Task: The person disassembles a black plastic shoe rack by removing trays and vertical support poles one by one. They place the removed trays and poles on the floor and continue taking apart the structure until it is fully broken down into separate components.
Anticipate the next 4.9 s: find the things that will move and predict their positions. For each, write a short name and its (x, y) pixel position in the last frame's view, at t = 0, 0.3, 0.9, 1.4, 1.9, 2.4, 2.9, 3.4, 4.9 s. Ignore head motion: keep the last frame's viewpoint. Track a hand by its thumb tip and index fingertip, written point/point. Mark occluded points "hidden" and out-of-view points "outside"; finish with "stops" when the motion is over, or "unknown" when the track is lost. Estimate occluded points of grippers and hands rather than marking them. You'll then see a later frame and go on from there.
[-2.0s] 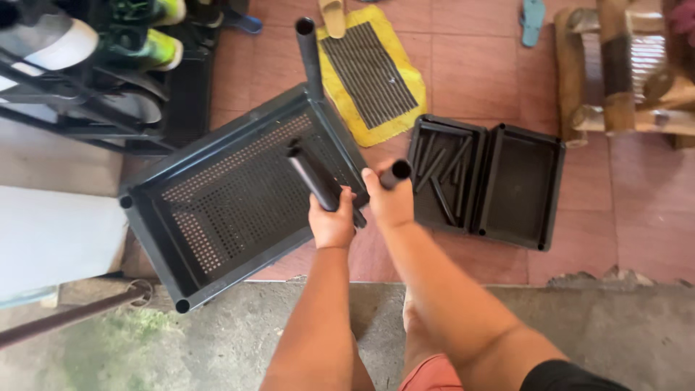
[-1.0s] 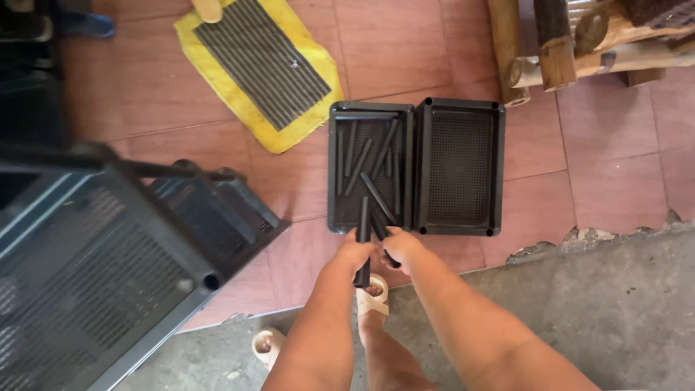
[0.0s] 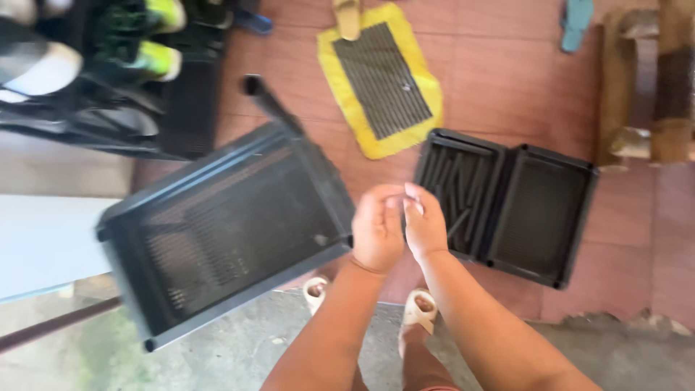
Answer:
black plastic pole: (271, 105) (271, 105) (272, 123) (387, 146) (433, 257) (426, 230) hidden hidden hidden
black perforated tray: (226, 230) (226, 230) (229, 249) (235, 243) (191, 236) (191, 236) (191, 236) (240, 245) (348, 169)
black plastic shoe rack: (313, 194) (313, 194) (313, 194) (313, 194) (313, 194) (313, 194) (264, 238) (214, 284) (242, 258)
left hand: (385, 202)/(389, 197) (311, 193)/(298, 164) (326, 200)/(314, 171) (322, 204)/(310, 171) (426, 255)/(429, 240) (421, 248)/(420, 239) (282, 289)/(286, 283) (160, 333)/(188, 329) (294, 256)/(301, 246)
right hand: (404, 204)/(405, 189) (307, 152)/(323, 122) (305, 155)/(300, 143) (370, 156)/(381, 154) (434, 259)/(431, 257) (430, 236)/(433, 225) (366, 226)/(362, 215) (213, 353)/(198, 332) (295, 265)/(322, 254)

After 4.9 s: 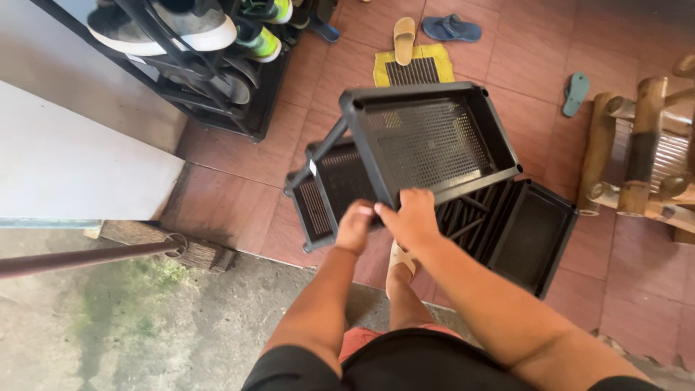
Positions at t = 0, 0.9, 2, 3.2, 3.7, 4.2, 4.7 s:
black perforated tray: (429, 143) (422, 159) (410, 156) (316, 165) (322, 166) (282, 160) (274, 151)
black plastic shoe rack: (339, 193) (385, 226) hidden hidden hidden hidden hidden
left hand: (365, 208)/(368, 202) (347, 223)/(338, 209) (355, 208)/(320, 199) (405, 204)/(410, 203) (398, 217)/(399, 216) (344, 229)/(344, 228) (323, 226)/(328, 224)
right hand: (379, 208)/(400, 205) (402, 252)/(402, 232) (439, 183)/(456, 181) (407, 220)/(409, 210) (436, 195)/(432, 176) (387, 154)/(387, 139) (371, 158)/(369, 144)

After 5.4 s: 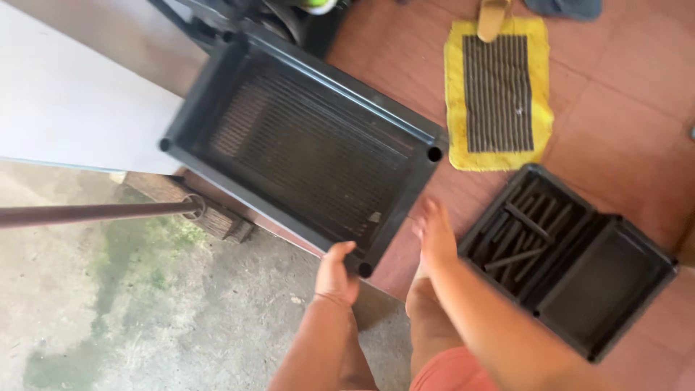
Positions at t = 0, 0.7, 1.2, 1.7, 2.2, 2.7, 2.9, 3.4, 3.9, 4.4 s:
black perforated tray: (304, 150) (331, 171) (333, 171) (328, 167) (337, 173) (330, 164) (350, 149) (524, 192) outside outside
black plastic shoe rack: hidden hidden hidden hidden hidden (391, 153) (365, 162) (387, 130) stops
left hand: (351, 243)/(354, 236) (219, 202)/(227, 202) (239, 211)/(229, 198) (240, 219)/(229, 211) (256, 231)/(248, 225) (261, 223)/(257, 211) (275, 214)/(269, 202) (386, 191)/(382, 168) (599, 369)/(570, 313) (611, 360)/(596, 330)
right hand: (429, 207)/(423, 197) (439, 216)/(457, 187) (445, 212)/(454, 194) (445, 204)/(454, 185) (461, 199)/(476, 171) (334, 243)/(324, 209) (355, 231)/(349, 197) (518, 303)/(537, 285) (558, 370)/(574, 372) outside

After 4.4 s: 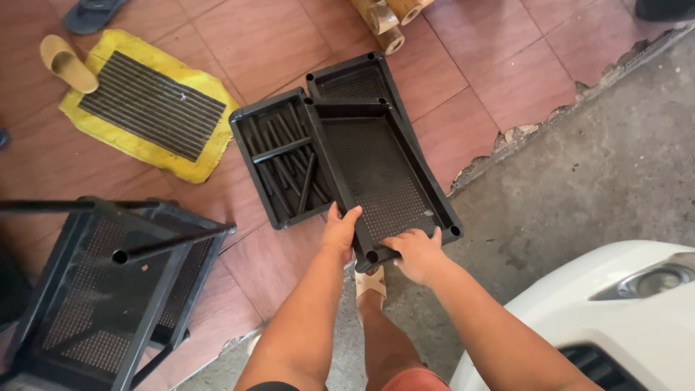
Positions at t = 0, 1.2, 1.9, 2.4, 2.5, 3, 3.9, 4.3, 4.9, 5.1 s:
black perforated tray: (378, 179) (385, 115) (381, 110) (390, 110) (388, 108) (382, 106) (386, 119) stops
black plastic shoe rack: (98, 299) (98, 299) (98, 299) (98, 299) (98, 299) (98, 299) (98, 299) (98, 299) (170, 256) (193, 232)
black plastic pole: outside outside outside outside outside outside outside outside outside (128, 381)
black plastic pole: outside outside outside outside outside outside outside outside (11, 352) (55, 305)
black plastic pole: (43, 205) (43, 205) (43, 205) (43, 205) (43, 205) (43, 205) (43, 205) (43, 205) (85, 182) (98, 149)
left hand: (359, 208)/(345, 197) (363, 191)/(359, 179) (364, 198)/(360, 183) (366, 200)/(361, 184) (366, 200)/(360, 184) (365, 196)/(359, 181) (308, 269)/(306, 255) (205, 370)/(187, 370) outside (168, 359)/(137, 357)
right hand: (393, 268)/(384, 243) (384, 192)/(379, 189) (386, 187)/(379, 183) (387, 187)/(380, 182) (387, 185)/(381, 180) (384, 181)/(377, 177) (334, 275)/(317, 249) (249, 341)/(220, 332) outside/(161, 373) (164, 361)/(159, 348)

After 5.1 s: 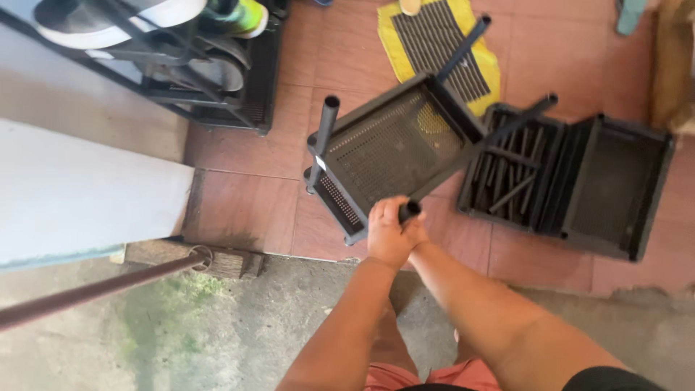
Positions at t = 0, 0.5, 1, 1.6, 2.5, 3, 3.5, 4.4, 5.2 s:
black plastic shoe rack: (400, 150) (383, 142) (428, 141) (432, 148) (431, 130) (423, 150) (428, 163) (381, 152) (434, 150)
black plastic pole: (405, 212) (436, 173) (490, 161) (537, 168) hidden hidden hidden hidden hidden
black plastic pole: (325, 128) (329, 85) (401, 59) (440, 63) (406, 43) (391, 90) (403, 131) (461, 115) (482, 140)
black plastic pole: (463, 49) (455, 40) (517, 65) (531, 83) (539, 45) (520, 52) (450, 37) (372, 52) (431, 16)
left hand: (408, 220)/(398, 202) (402, 207)/(394, 183) (431, 200)/(388, 163) (442, 204)/(403, 160) (465, 193)/(412, 152) (439, 224)/(402, 182) (367, 206)/(368, 205) (383, 230)/(411, 243) (405, 212)/(428, 232)
right hand: (375, 219)/(375, 208) (412, 167)/(419, 177) (464, 149)/(468, 156) (522, 169)/(532, 162) (495, 168)/(511, 157) (451, 197)/(445, 199) (485, 224)/(483, 228) (437, 181)/(444, 194) (476, 191)/(471, 191)

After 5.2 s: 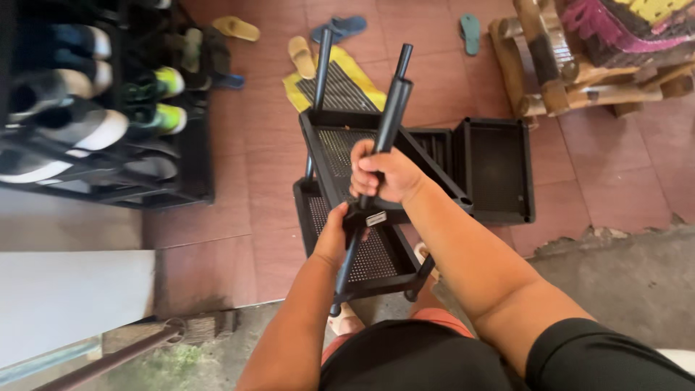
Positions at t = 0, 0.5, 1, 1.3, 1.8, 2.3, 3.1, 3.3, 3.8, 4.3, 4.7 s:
black plastic shoe rack: (364, 165) (377, 180) (381, 180) (384, 167) (375, 170) (380, 192) (389, 183) (377, 193) (356, 193) (346, 204) (365, 219)
black plastic pole: (384, 141) (432, 183) (430, 170) hidden hidden hidden hidden hidden hidden hidden hidden
black plastic pole: (323, 68) (354, 99) (356, 102) (353, 85) (289, 65) (304, 52) (326, 52) (345, 54) (444, 110) (456, 189) (427, 180)
left hand: (342, 204)/(364, 216) (348, 207)/(360, 216) (353, 209)/(366, 219) (356, 204)/(371, 211) (316, 160)/(331, 164) (347, 194)/(329, 178) (356, 209)/(334, 187) (356, 211)/(332, 189) (322, 216)/(306, 203) (323, 218)/(308, 209) (343, 221)/(331, 215)
right hand: (365, 159)/(364, 161) (432, 191)/(432, 190) (431, 182)/(438, 175) (426, 199)/(436, 196) (445, 184)/(449, 161) (340, 124)/(359, 83) (296, 87)/(303, 71) (307, 88)/(316, 65) (415, 103)/(417, 102) (444, 190)/(453, 186) (429, 202)/(436, 194)

